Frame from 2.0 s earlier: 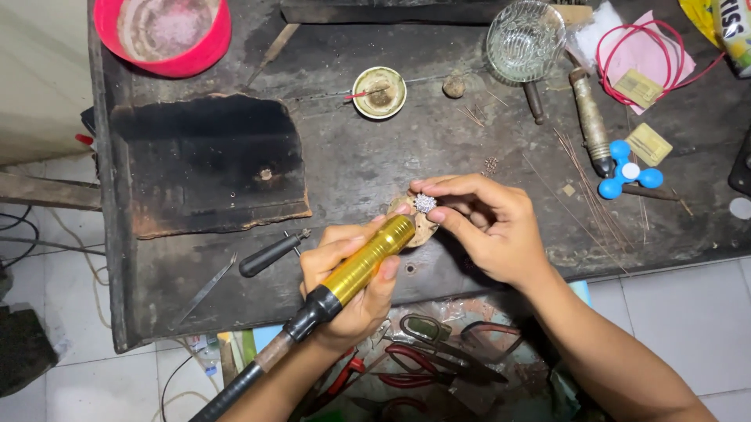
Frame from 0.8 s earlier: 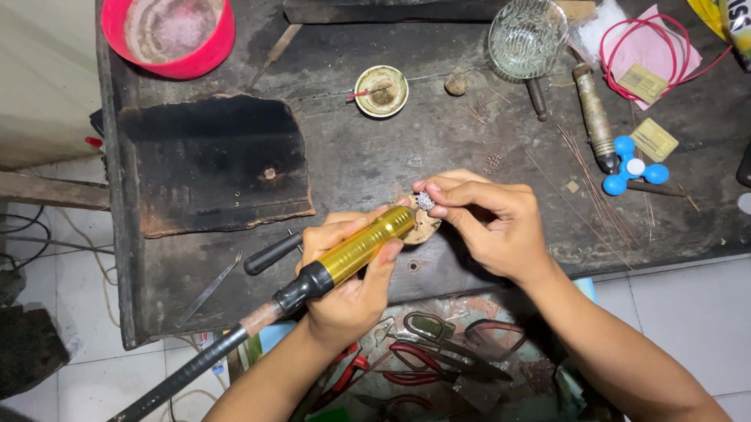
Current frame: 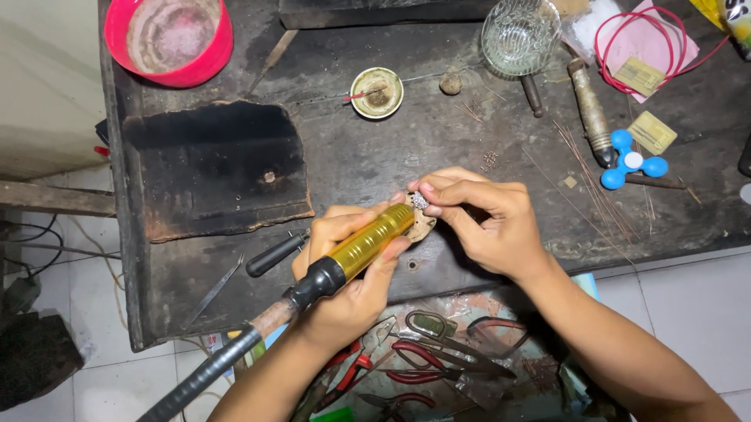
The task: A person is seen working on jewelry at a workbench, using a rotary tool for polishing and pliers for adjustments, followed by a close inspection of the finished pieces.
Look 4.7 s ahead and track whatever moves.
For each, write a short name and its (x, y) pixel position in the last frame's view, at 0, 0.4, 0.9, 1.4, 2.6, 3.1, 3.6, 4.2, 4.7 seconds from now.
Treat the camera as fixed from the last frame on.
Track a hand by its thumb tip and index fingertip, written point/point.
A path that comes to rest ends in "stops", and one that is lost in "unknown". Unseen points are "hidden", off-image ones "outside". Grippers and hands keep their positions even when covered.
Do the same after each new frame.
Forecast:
gold rotary tool handpiece: (364, 247) (378, 245) (307, 262) (338, 248) (345, 248) (345, 248) (344, 248) (358, 265) (367, 259)
flower-shaped jeweled ring: (418, 200) (419, 201) (434, 208) (485, 309) (486, 323) (487, 327) (477, 315) (429, 196) (423, 198)
left hand: (405, 242)/(374, 223) (415, 242)/(388, 216) (336, 254)/(318, 234) (360, 241)/(347, 224) (370, 242)/(355, 225) (370, 244)/(355, 226) (370, 244)/(352, 226) (387, 266)/(361, 237) (396, 252)/(372, 241)
right hand: (421, 202)/(419, 205) (431, 203)/(424, 203) (441, 213)/(440, 205) (501, 322)/(495, 294) (489, 342)/(504, 316) (493, 355)/(503, 311) (481, 339)/(496, 301) (432, 207)/(434, 193) (421, 207)/(425, 195)

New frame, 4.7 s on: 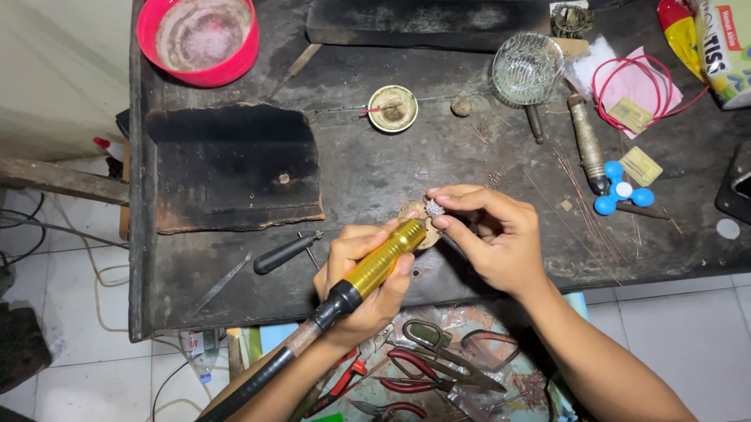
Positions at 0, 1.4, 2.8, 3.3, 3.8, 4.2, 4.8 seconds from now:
gold rotary tool handpiece: (379, 261) (376, 260) (352, 260) (366, 265) stops
flower-shaped jeweled ring: (434, 209) (429, 211) (487, 264) (509, 336) (516, 346) (523, 354) (517, 359)
left hand: (407, 256)/(385, 244) (406, 249)/(382, 240) (376, 257)/(363, 246) (390, 261)/(374, 248) stops
right hand: (431, 217)/(436, 205) (431, 215)/(432, 214) (490, 278)/(503, 268) (519, 359)/(526, 326) (527, 375)/(530, 334) (537, 392)/(534, 339) (512, 395)/(534, 345)

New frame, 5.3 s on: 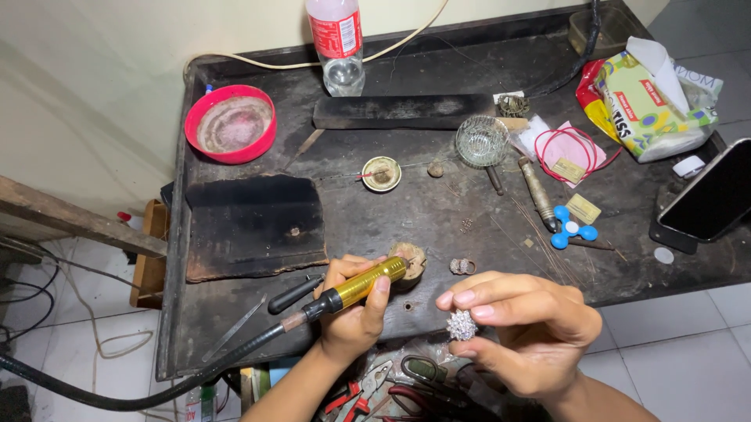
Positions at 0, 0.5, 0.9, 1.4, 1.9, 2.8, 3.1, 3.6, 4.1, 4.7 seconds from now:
gold rotary tool handpiece: (364, 282) (365, 282) (365, 282) (365, 282) (365, 281) (365, 283) (366, 282) (312, 280) (321, 282) (335, 293)
flower-shaped jeweled ring: (461, 325) (458, 325) (461, 327) (464, 325) (463, 322) (455, 321) (455, 318) (420, 310) stops
left hand: (383, 279)/(372, 272) (384, 280)/(372, 273) (384, 279)/(372, 272) (384, 279)/(372, 272) (383, 280)/(371, 273) (384, 280)/(372, 273) (383, 279)/(371, 272) (317, 275)/(331, 272) (315, 270)/(334, 271) (330, 284)/(351, 288)
right hand: (455, 350)/(479, 317) (452, 348)/(478, 319) (456, 353)/(475, 316) (463, 350)/(480, 315) (456, 341)/(479, 312) (447, 345)/(476, 319) (448, 342)/(476, 319) (417, 315)/(416, 306) (416, 313)/(414, 301) (386, 325)/(386, 325)

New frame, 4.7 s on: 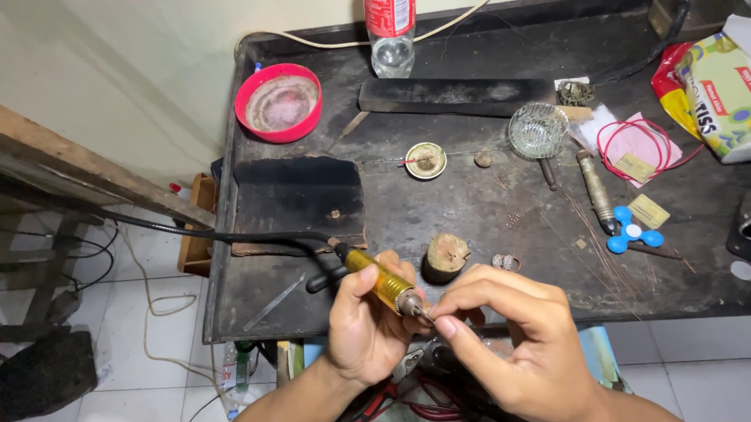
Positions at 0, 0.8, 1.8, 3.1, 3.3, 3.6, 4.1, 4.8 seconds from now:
gold rotary tool handpiece: (379, 279) (382, 284) (385, 275) (483, 361) (483, 379) (502, 370) (524, 362) (500, 386)
black-handled chuck key: (325, 280) (325, 280) (325, 280) (325, 280) (325, 280) (325, 280) (343, 264) (522, 377)
left hand: (375, 269)/(395, 275) (384, 276)/(399, 283) (386, 265)/(399, 278) (508, 377)/(507, 345) (501, 393)/(497, 358) outside (342, 276)/(335, 257) (513, 397)/(499, 367)
right hand: (438, 319)/(437, 319) (447, 334)/(451, 348) (448, 319)/(449, 330) (559, 374)/(549, 349) (513, 385)/(513, 352) (555, 373)/(538, 347) (573, 348)/(552, 311) (532, 374)/(521, 353)

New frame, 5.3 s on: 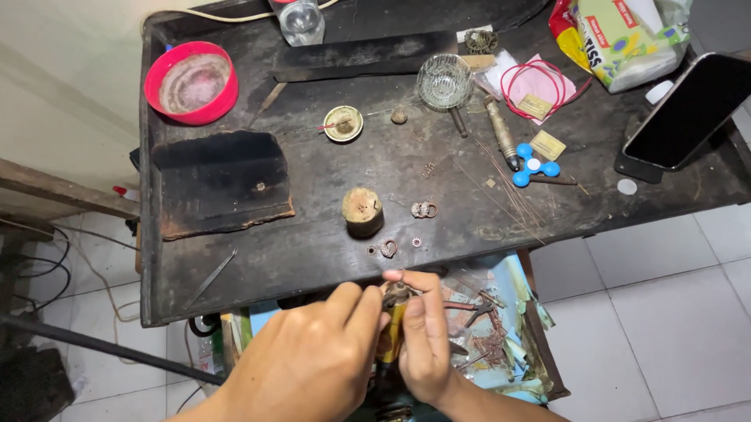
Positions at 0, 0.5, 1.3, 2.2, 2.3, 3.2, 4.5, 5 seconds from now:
gold rotary tool handpiece: (392, 328) (345, 342) (382, 317) (371, 296) (370, 293) (343, 286) (336, 299) (340, 301)
black-handled chuck key: (386, 299) (331, 319) (272, 268) (275, 246) stops
small yellow drill bit case: (547, 145) (547, 145) (547, 145) (547, 145) (547, 145) (388, 287) (356, 333) (351, 333)
left hand: (379, 324)/(374, 300) (329, 327)/(317, 353) (292, 263)/(286, 264) (377, 312)/(400, 304) (375, 307)/(397, 303) (380, 329)/(365, 278) (345, 350)/(362, 305) (360, 356)/(361, 310)
right hand: (413, 303)/(390, 277) (363, 325)/(337, 301) (403, 291)/(396, 288) (576, 126)/(562, 113) (567, 124)/(555, 122) (397, 304)/(401, 275) (388, 311)/(393, 287) (351, 323)/(349, 315)

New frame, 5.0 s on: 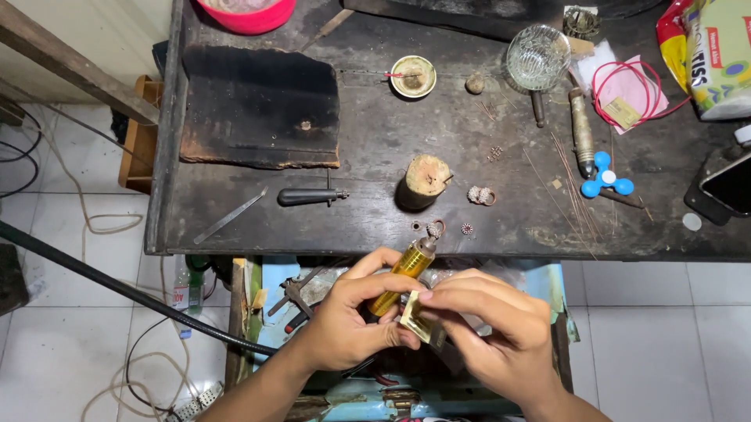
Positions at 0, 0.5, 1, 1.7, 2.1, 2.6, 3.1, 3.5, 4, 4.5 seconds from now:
gold rotary tool handpiece: (400, 278) (396, 270) (390, 264) (394, 259) (395, 264) (397, 265) (398, 268) (399, 270) (400, 275) (394, 282)
small yellow drill bit case: (418, 318) (412, 309) (411, 306) (416, 301) (418, 307) (419, 310) (420, 314) (422, 316) (420, 313) (410, 308)
left hand: (417, 342)/(422, 292) (414, 334)/(417, 286) (415, 311)/(420, 277) (420, 313)/(420, 272) (422, 318)/(422, 278) (422, 325)/(424, 280) (424, 327)/(425, 285) (423, 330)/(425, 288) (420, 337)/(426, 290) (407, 337)/(420, 291)
right hand: (426, 308)/(426, 299) (419, 309)/(416, 295) (427, 305)/(425, 295) (434, 311)/(444, 304) (436, 324)/(457, 318) (435, 329)/(456, 322) (433, 329)/(456, 326) (437, 337)/(457, 331) (432, 330)/(458, 318) (437, 329)/(463, 318)

